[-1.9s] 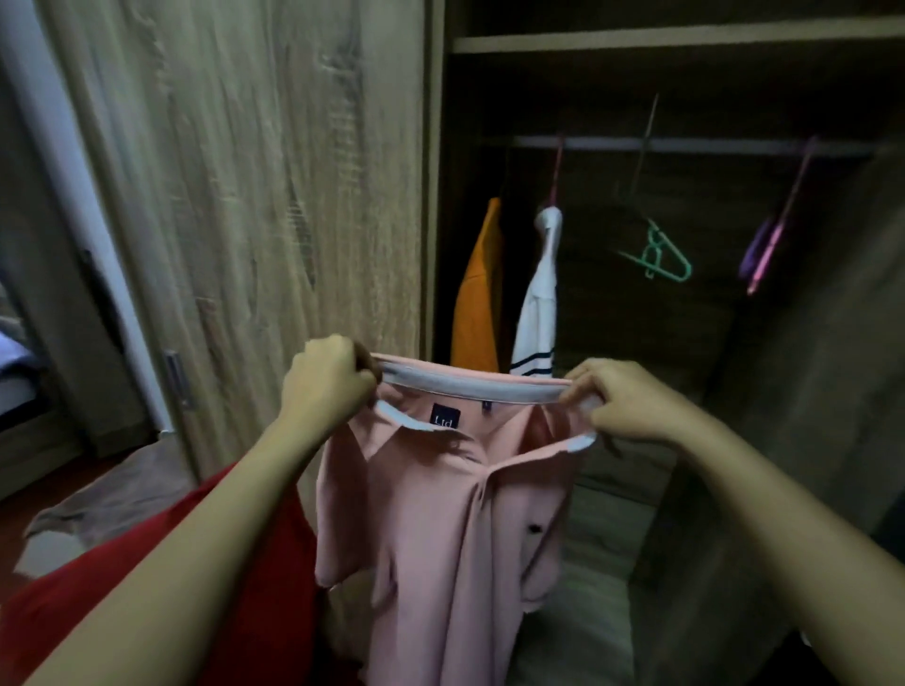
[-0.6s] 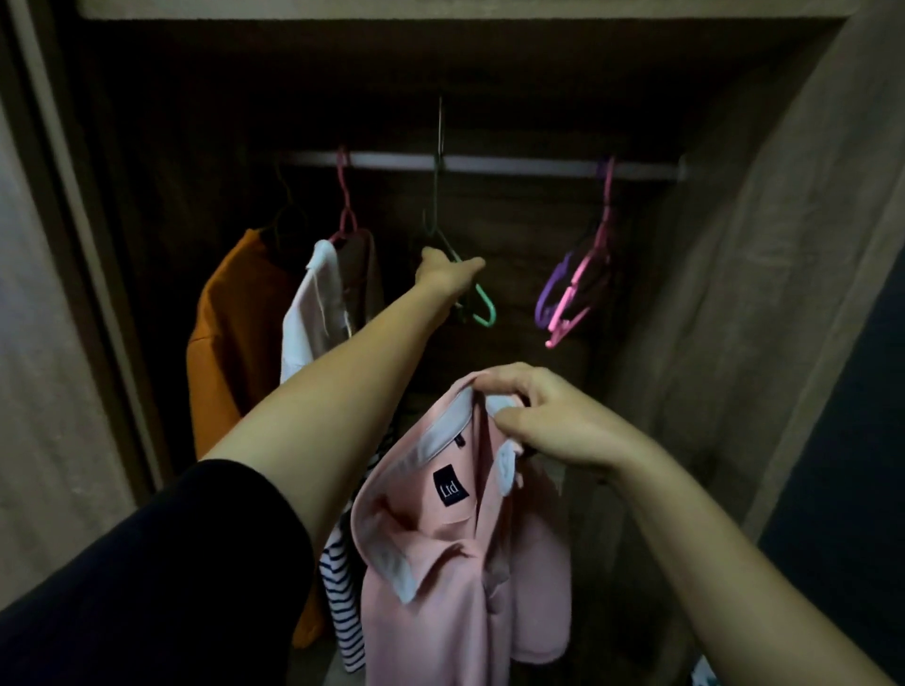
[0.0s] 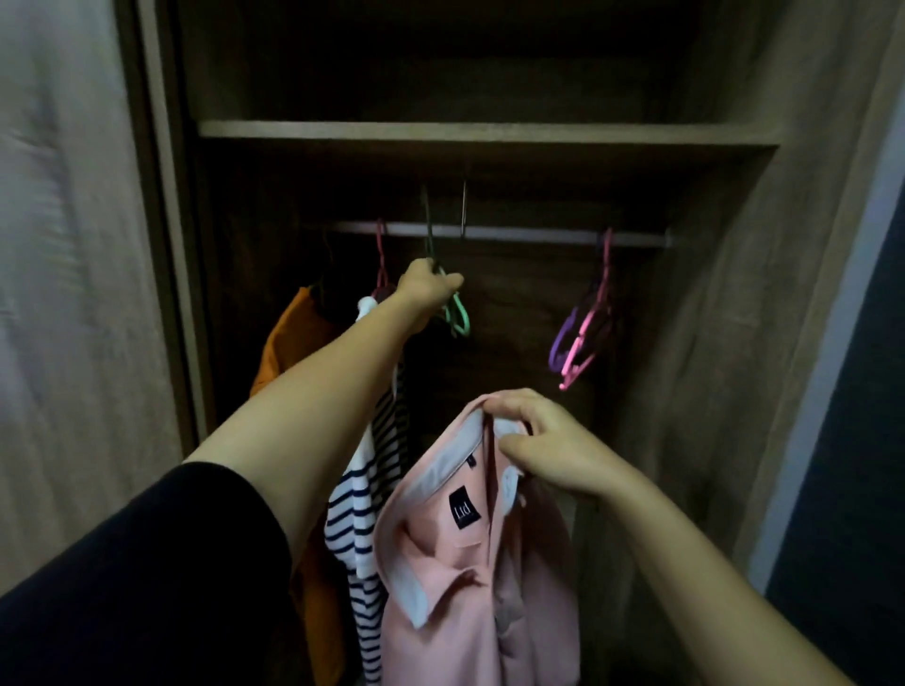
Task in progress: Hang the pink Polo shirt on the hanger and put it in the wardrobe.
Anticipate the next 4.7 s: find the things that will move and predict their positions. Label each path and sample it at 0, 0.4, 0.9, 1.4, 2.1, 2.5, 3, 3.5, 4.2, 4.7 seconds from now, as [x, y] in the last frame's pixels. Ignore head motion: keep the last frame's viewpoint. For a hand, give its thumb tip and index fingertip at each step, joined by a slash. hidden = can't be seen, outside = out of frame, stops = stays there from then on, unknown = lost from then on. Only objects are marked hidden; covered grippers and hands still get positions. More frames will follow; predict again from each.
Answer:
pink polo shirt: [481, 559] [458, 630] outside outside outside outside outside outside outside outside
green plastic hanger: [445, 290] [354, 340] [159, 579] [177, 640] [215, 623] [325, 647] [282, 594] [199, 551] [85, 496] [87, 512]
left hand: [457, 278]/[454, 273] [341, 352]/[340, 357] [55, 608]/[88, 597] [104, 649]/[151, 628] outside/[213, 666] outside/[189, 637] outside/[111, 580] outside outside outside
right hand: [505, 436]/[479, 404] [494, 472]/[474, 449] [453, 499]/[436, 460] [229, 566]/[259, 489] [300, 521]/[312, 467] [373, 612]/[398, 606] [354, 536]/[360, 521] [338, 513]/[351, 479] [428, 515]/[415, 547] [461, 467]/[446, 474]

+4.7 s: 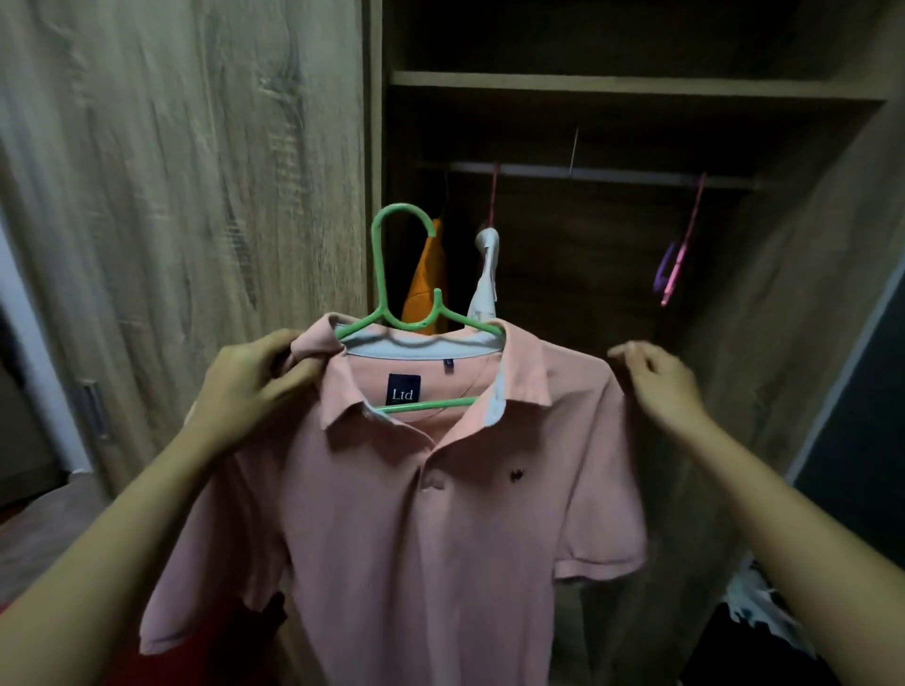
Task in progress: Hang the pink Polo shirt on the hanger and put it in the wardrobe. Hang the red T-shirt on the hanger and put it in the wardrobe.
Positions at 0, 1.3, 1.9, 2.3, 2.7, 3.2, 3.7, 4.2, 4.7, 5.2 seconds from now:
pink polo shirt: [421, 509] [472, 514] [463, 521] [489, 490] [531, 435] [557, 372] [520, 360] [539, 386] stops
green plastic hanger: [413, 347] [501, 338] [493, 356] [532, 320] [577, 250] [560, 206] [547, 210] stops
red T-shirt: [198, 644] [198, 644] [198, 644] [198, 644] [198, 644] [198, 644] [198, 644] [198, 644] [198, 644] [101, 641]
left hand: [315, 362]/[309, 363] [310, 364]/[292, 377] [362, 386]/[320, 387] [445, 363]/[406, 361] [542, 312]/[529, 305] [573, 260]/[570, 249] [568, 274]/[554, 252] [437, 326]/[432, 309] [99, 571]/[64, 565] [58, 644]/[18, 624]
right hand: [620, 341]/[601, 351] [595, 351]/[613, 362] [585, 368]/[593, 366] [513, 318]/[504, 325] [556, 239]/[554, 261] [544, 221]/[543, 223] [535, 232]/[527, 232] [463, 274]/[454, 258] [232, 482]/[234, 466] [177, 494]/[205, 482]

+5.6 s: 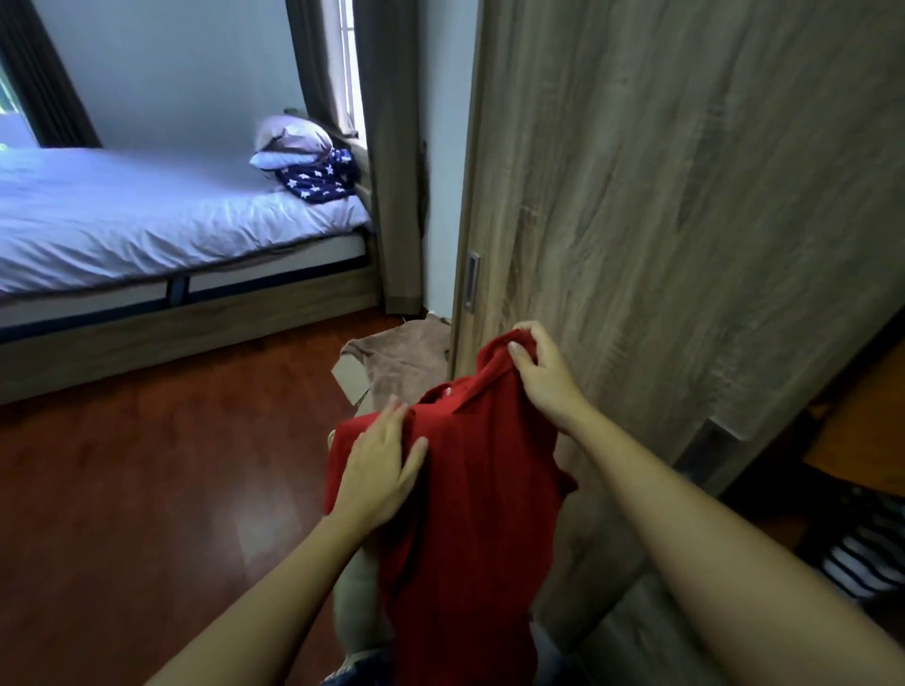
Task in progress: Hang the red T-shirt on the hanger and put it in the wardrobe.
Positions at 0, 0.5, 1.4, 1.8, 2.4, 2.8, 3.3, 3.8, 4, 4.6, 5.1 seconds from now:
red T-shirt: [464, 509] [550, 502] [820, 637] outside outside outside outside outside outside outside hidden
left hand: [425, 426]/[403, 391] [606, 317]/[605, 272] [689, 293]/[747, 321] [660, 360]/[731, 353] [775, 293]/[807, 291] [897, 319]/outside outside [868, 247]/outside [880, 327]/outside outside unknown
right hand: [514, 341]/[508, 334] [697, 160]/[725, 137] outside outside outside outside [897, 598]/outside outside outside unknown

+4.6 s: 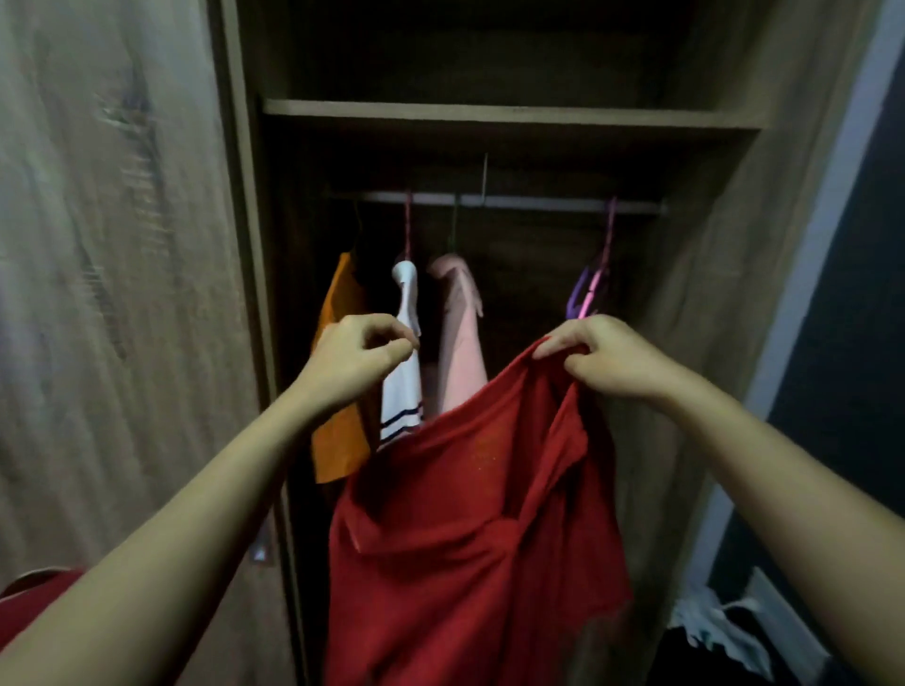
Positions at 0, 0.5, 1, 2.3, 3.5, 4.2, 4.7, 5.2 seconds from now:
red T-shirt: [481, 537] [602, 468] [594, 431] [458, 534] [472, 615] [360, 596] [331, 590] [339, 576]
purple plastic hanger: [578, 291] [578, 291] [582, 258] [380, 449] [426, 466] [397, 420] [345, 393] [340, 379]
left hand: [416, 339]/[428, 342] [578, 262]/[575, 281] [573, 261]/[566, 274] [290, 472]/[299, 452] [275, 559]/[309, 518] [270, 429]/[269, 407] [204, 393]/[217, 381] [192, 407]/[189, 416]
right hand: [583, 360]/[535, 353] [630, 342]/[585, 338] [643, 336]/[600, 329] [470, 396]/[436, 364] [449, 425]/[515, 432] [408, 390]/[456, 417] [465, 378]/[463, 398] [458, 377]/[462, 365]

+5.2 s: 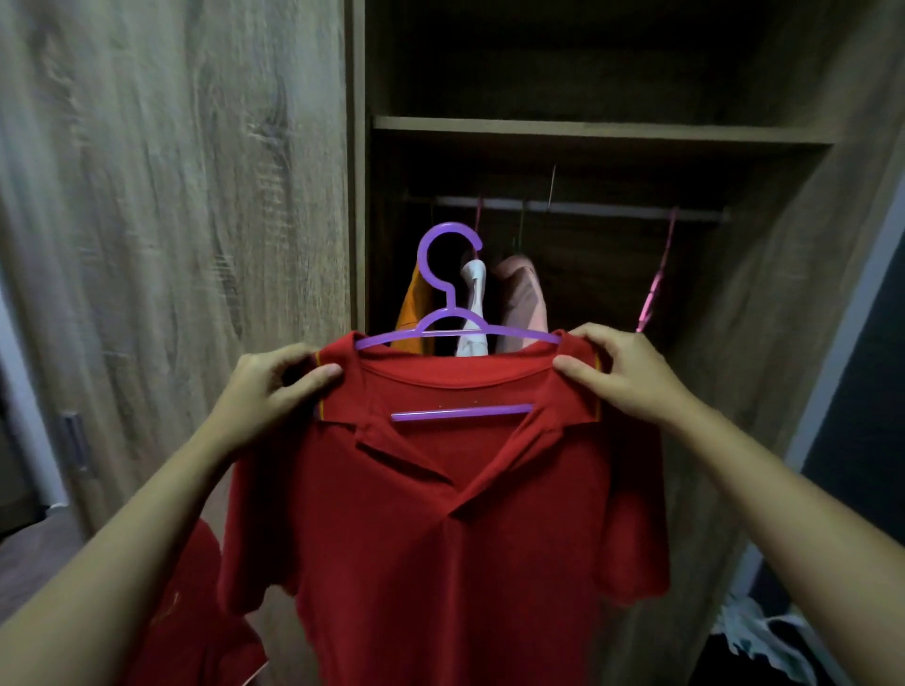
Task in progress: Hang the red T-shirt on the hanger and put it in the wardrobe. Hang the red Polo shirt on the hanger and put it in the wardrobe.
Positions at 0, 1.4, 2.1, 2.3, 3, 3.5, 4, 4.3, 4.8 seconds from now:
red T-shirt: [452, 516] [599, 371] [587, 358] stops
purple plastic hanger: [452, 354] [579, 252] [577, 236] stops
red polo shirt with white trim: [191, 622] [191, 622] [191, 622] [191, 622] [191, 622] [81, 653] [37, 615] [66, 530] [250, 468]
left hand: [344, 367]/[342, 375] [611, 295]/[595, 250] [615, 287]/[580, 252] [568, 272]/[544, 239] [136, 551]/[91, 536] [42, 653]/[8, 627] [84, 685]/[65, 636] [94, 484]/[86, 444] [195, 442]/[198, 432]
right hand: [556, 356]/[555, 347] [566, 246]/[564, 248] [572, 232]/[574, 228] [562, 217]/[559, 207] [237, 471]/[245, 462] [152, 495]/[193, 506] [146, 507]/[143, 476] [173, 451]/[170, 419] [345, 375]/[348, 341]

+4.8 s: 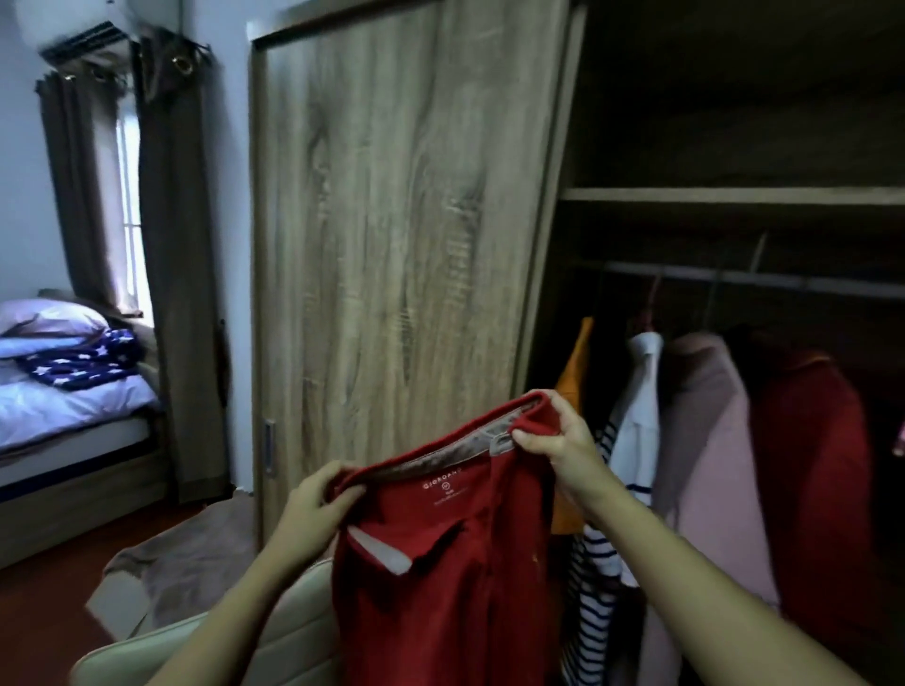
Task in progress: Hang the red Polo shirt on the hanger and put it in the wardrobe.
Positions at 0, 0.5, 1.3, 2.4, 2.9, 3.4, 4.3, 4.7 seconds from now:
red polo shirt with white trim: [445, 552] [528, 568] [696, 639] outside outside outside outside outside
pink plastic hanger: [899, 438] [899, 438] [899, 438] [899, 438] outside outside [723, 508] [638, 490]
left hand: [370, 482]/[373, 472] [443, 399]/[436, 422] [566, 455]/[584, 447] outside outside [895, 382]/[895, 404] [634, 484]/[608, 510] [524, 478]/[498, 513]
right hand: [514, 447]/[522, 411] [641, 445]/[633, 442] [845, 557]/[790, 528] outside outside outside outside outside

